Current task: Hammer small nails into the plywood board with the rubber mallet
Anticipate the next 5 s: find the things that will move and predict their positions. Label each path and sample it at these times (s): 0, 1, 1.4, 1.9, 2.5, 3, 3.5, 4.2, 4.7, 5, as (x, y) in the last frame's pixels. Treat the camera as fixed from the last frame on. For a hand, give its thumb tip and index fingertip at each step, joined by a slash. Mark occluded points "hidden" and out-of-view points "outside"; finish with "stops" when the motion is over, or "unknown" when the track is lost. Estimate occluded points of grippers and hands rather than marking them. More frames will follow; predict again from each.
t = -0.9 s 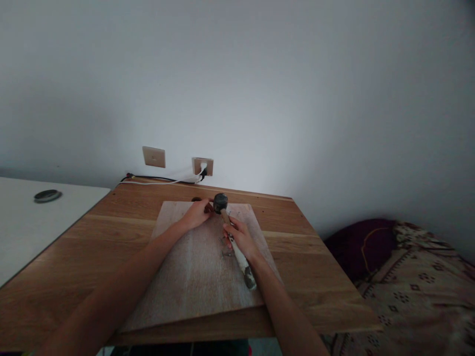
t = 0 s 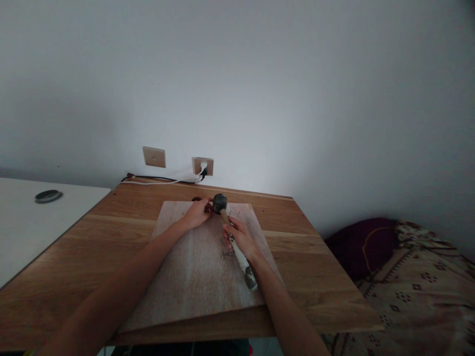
rubber mallet with white handle: (234, 240) (238, 238) (242, 236) (241, 236) (241, 236) (229, 232) (220, 240) (231, 234) stops
left hand: (211, 213)/(216, 205) (216, 213)/(218, 206) (223, 236)/(228, 236) (208, 214)/(211, 213) (205, 213)/(207, 213) (205, 214)/(209, 206) (205, 215)/(209, 205) (206, 215)/(206, 208) (213, 234)/(215, 236) (199, 211)/(202, 212)
right hand: (221, 225)/(222, 226) (229, 220)/(228, 222) (234, 217)/(235, 223) (233, 218)/(234, 222) (232, 219)/(232, 221) (218, 214)/(219, 217) (210, 223)/(213, 226) (224, 216)/(224, 217) (229, 213)/(230, 219) (228, 214)/(228, 214)

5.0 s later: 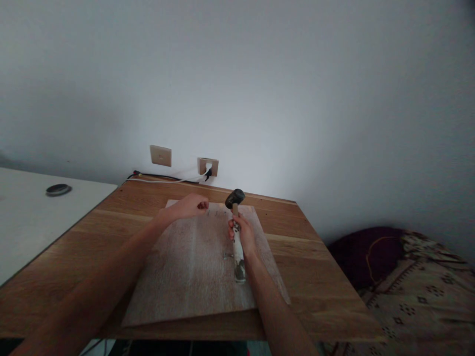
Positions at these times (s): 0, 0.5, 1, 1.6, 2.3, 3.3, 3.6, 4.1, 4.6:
rubber mallet with white handle: (237, 235) (235, 236) (234, 236) (234, 236) (222, 240) (219, 241) (219, 241) (219, 242) (239, 232)
left hand: (203, 211)/(206, 212) (199, 214)/(202, 216) (200, 214)/(199, 215) (197, 213)/(199, 216) (201, 213)/(204, 210) (200, 215)/(206, 206) (200, 214)/(205, 206) (199, 214)/(205, 207) (211, 227)/(212, 226)
right hand: (232, 215)/(232, 215) (228, 216)/(229, 216) (227, 217)/(228, 217) (227, 217)/(227, 217) (211, 224)/(213, 225) (207, 225)/(209, 227) (207, 225)/(210, 227) (206, 226)/(210, 228) (234, 212)/(235, 210)

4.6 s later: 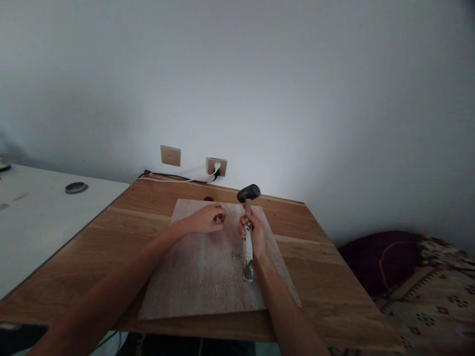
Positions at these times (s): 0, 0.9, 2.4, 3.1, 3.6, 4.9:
rubber mallet with white handle: (249, 231) (248, 232) (216, 239) (224, 236) (257, 226) hidden
left hand: (220, 226)/(221, 225) (204, 204)/(207, 204) (202, 212)/(206, 203) (202, 212)/(206, 203) (244, 264)/(242, 268) (204, 223)/(208, 224)
right hand: (244, 212)/(244, 210) (245, 212)/(244, 210) (206, 222)/(208, 225) (217, 218)/(218, 219) (255, 208)/(254, 206) unknown

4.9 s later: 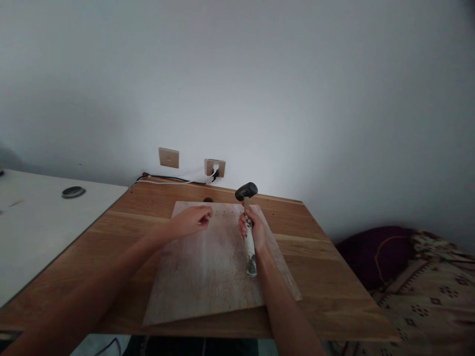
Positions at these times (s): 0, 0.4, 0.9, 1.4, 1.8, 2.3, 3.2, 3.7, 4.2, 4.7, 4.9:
rubber mallet with white handle: hidden (247, 229) (243, 232) (231, 235) (212, 237) (212, 237) (209, 239) (209, 241) (221, 235) (244, 254) (234, 252)
left hand: (205, 225)/(208, 225) (189, 214)/(192, 218) (196, 214)/(198, 214) (197, 214)/(197, 211) (194, 214)/(195, 212) (194, 214)/(196, 210) (194, 214)/(195, 206) (194, 214)/(197, 205) (194, 213)/(197, 204) (209, 211)/(211, 201) (178, 262)/(183, 246)

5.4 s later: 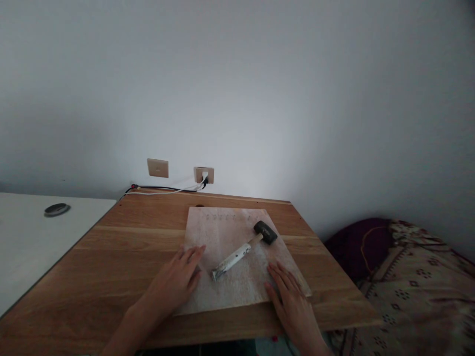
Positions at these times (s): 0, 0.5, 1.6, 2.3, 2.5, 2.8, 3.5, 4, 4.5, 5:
rubber mallet with white handle: (246, 248) (294, 246) (221, 253) (235, 254) stops
plywood board: (232, 249) (278, 246) (213, 248) stops
left hand: (198, 270)/(205, 250) (254, 275)/(254, 256) (187, 285)/(193, 268) (200, 219)/(204, 214) (193, 214)/(200, 211) (191, 215)/(197, 216) (199, 202)/(197, 205) (196, 217)/(198, 218) (198, 200)/(196, 207) (202, 218)/(204, 218)
right hand: (269, 285)/(266, 269) (332, 281)/(322, 268) (218, 263)/(214, 246) (240, 215)/(239, 217) (239, 204)/(239, 205) (239, 208)/(240, 206) (235, 209)/(235, 208) (233, 216)/(232, 216) (241, 185)/(246, 192) (222, 199)/(228, 203)

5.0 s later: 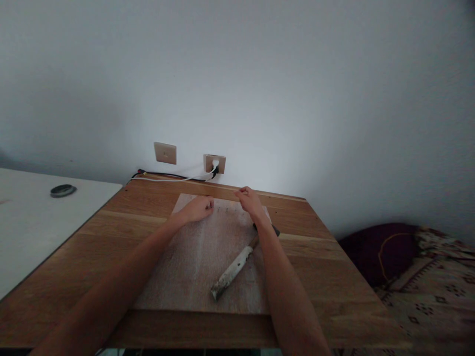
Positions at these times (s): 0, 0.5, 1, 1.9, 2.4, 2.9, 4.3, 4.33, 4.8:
rubber mallet with white handle: (246, 253) (246, 253) (246, 253) (246, 253) (246, 253) (246, 253) (174, 240) (170, 238) (163, 238)
plywood board: (218, 245) (218, 245) (218, 245) (218, 245) (218, 245) (218, 245) (155, 233) (152, 232) (146, 233)
bunch of small nails: hidden hidden hidden hidden (230, 215) hidden (103, 235) stops
right hand: (233, 191)/(239, 195) (234, 208)/(235, 209) (228, 198)/(233, 205) (223, 195)/(225, 198) (221, 187)/(215, 190) (227, 181)/(223, 178) (202, 287)/(203, 260) (199, 287)/(201, 259) (195, 283)/(193, 262)

